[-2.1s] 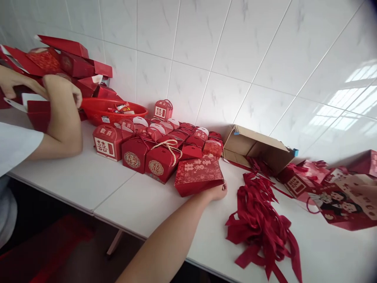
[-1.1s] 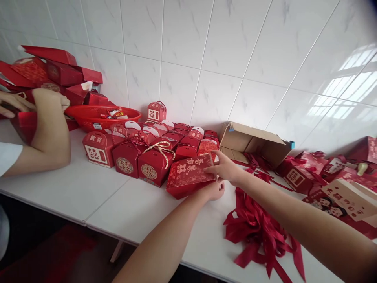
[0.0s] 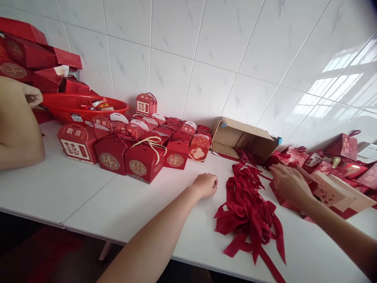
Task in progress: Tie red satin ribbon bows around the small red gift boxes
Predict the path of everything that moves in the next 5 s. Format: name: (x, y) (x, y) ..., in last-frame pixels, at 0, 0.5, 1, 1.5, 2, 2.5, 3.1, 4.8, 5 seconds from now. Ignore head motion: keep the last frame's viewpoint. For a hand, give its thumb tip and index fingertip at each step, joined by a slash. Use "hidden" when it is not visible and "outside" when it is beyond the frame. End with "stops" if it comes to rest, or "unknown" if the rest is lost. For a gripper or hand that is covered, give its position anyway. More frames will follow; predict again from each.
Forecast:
red box with gold characters: (296, 191) (330, 195) (347, 200) hidden hidden hidden hidden hidden hidden
pile of red satin ribbons: (249, 211) (249, 211) (247, 210) (231, 190) (234, 180) (234, 160) (228, 160) (225, 150) (225, 151)
left hand: (216, 187)/(217, 187) (215, 185)/(217, 186) (215, 179)/(216, 179) (207, 167)/(200, 154) (221, 176)/(224, 160) (225, 155)/(222, 145) (226, 154)/(219, 145) unknown
right hand: (277, 178)/(270, 169) (293, 198)/(285, 192) (244, 175)/(242, 174) (217, 161)/(222, 157) (222, 152)/(230, 149) (227, 143)/(231, 138) (221, 143)/(228, 138) (224, 134)/(230, 126) (227, 134)/(231, 126)

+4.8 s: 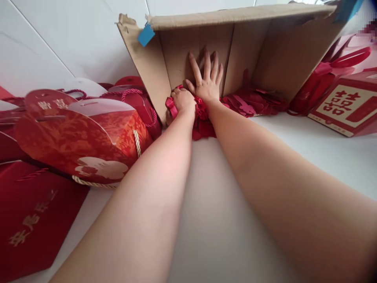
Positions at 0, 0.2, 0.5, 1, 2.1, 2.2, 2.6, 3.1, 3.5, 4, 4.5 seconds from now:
pile of red satin ribbons: (200, 119) (203, 119) (204, 119) (204, 119) (220, 107) (222, 102) (204, 122) stops
single red satin ribbon: hidden hidden hidden hidden hidden hidden (186, 229) outside hidden outside (193, 209)
right hand: (188, 82)/(194, 56) (192, 77)/(194, 53) (199, 74)/(200, 51) (199, 75)/(202, 54) (194, 110)/(191, 82) (195, 139)/(193, 104) (212, 234)/(174, 197) unknown

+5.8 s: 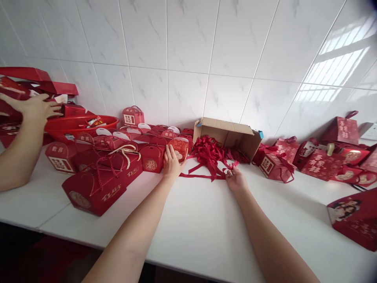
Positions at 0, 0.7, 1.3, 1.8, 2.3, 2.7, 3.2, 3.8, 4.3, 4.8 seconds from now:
single red satin ribbon: (204, 177) (203, 179) (212, 214) (212, 215) (211, 214) (211, 214) (212, 214) (224, 186) (223, 222) (222, 222)
orange-red floral gift box with gold cord: (179, 149) (190, 160) (212, 184) (213, 187) (214, 187) (214, 187) (214, 187) (209, 185) (217, 197) (216, 197)
left hand: (186, 159)/(170, 145) (188, 165)/(175, 146) (204, 177)/(211, 166) (208, 180)/(214, 176) (209, 180)/(214, 182) (211, 182)/(218, 182) (210, 180)/(217, 164) (199, 169)/(201, 163) (210, 174)/(208, 169) (208, 175)/(206, 172)
right hand: (232, 165)/(233, 166) (227, 163)/(227, 165) (228, 161)/(227, 166) (226, 171)/(222, 177) (228, 172)/(225, 179) (224, 173)/(221, 178) (221, 172)/(222, 162) (245, 172)/(244, 166) (225, 177)/(224, 180) (224, 182)/(226, 187)

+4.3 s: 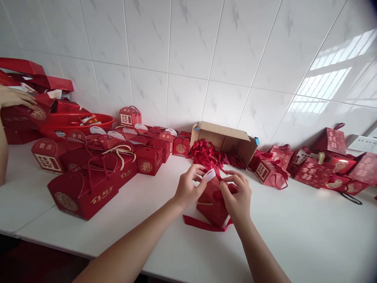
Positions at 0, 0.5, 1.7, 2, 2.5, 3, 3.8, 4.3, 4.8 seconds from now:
single red satin ribbon: (219, 228) (219, 228) (226, 197) (227, 199) (222, 181) (211, 184) (206, 180) stops
orange-red floral gift box with gold cord: (213, 202) (213, 202) (210, 204) (210, 204) (209, 202) (198, 202) (201, 198) stops
left hand: (208, 178)/(206, 172) (206, 179)/(203, 175) (197, 169)/(195, 175) (206, 180)/(201, 190) (197, 184)/(191, 183) (198, 176)/(195, 180) (189, 180)/(180, 179) stops
right hand: (223, 182)/(221, 184) (222, 186)/(223, 192) (224, 177)/(225, 184) (229, 173)/(228, 182) (227, 175)/(228, 183) (217, 188)/(208, 184) (222, 182)/(216, 182) (228, 184)/(227, 187) (226, 191)/(226, 194)

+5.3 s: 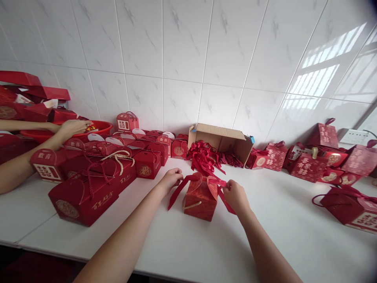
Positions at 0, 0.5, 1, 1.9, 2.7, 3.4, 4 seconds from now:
single red satin ribbon: (205, 178) (209, 178) (208, 178) (205, 176) (203, 175) (210, 135) (219, 148)
orange-red floral gift box with gold cord: (201, 199) (201, 198) (203, 197) (203, 198) (202, 196) (203, 186) (202, 183)
left hand: (184, 180)/(179, 177) (188, 189)/(185, 193) (187, 167)/(190, 175) (180, 166)/(178, 167) (171, 154)/(167, 161) (202, 130)/(200, 137) (209, 125)/(207, 128)
right hand: (223, 189)/(228, 193) (224, 179)/(226, 180) (230, 178)/(232, 179) (235, 176)/(238, 183) (239, 174)/(241, 173) (221, 136)/(221, 134) (230, 126)/(224, 132)

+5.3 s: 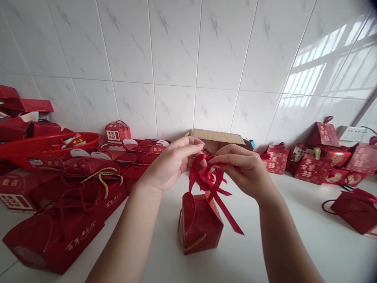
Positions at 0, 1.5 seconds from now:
single red satin ribbon: (201, 165) (217, 222)
orange-red floral gift box with gold cord: (201, 224) (204, 240)
left hand: (203, 146)/(204, 146) (197, 222)/(189, 214)
right hand: (221, 164)/(208, 163) (216, 217)/(228, 231)

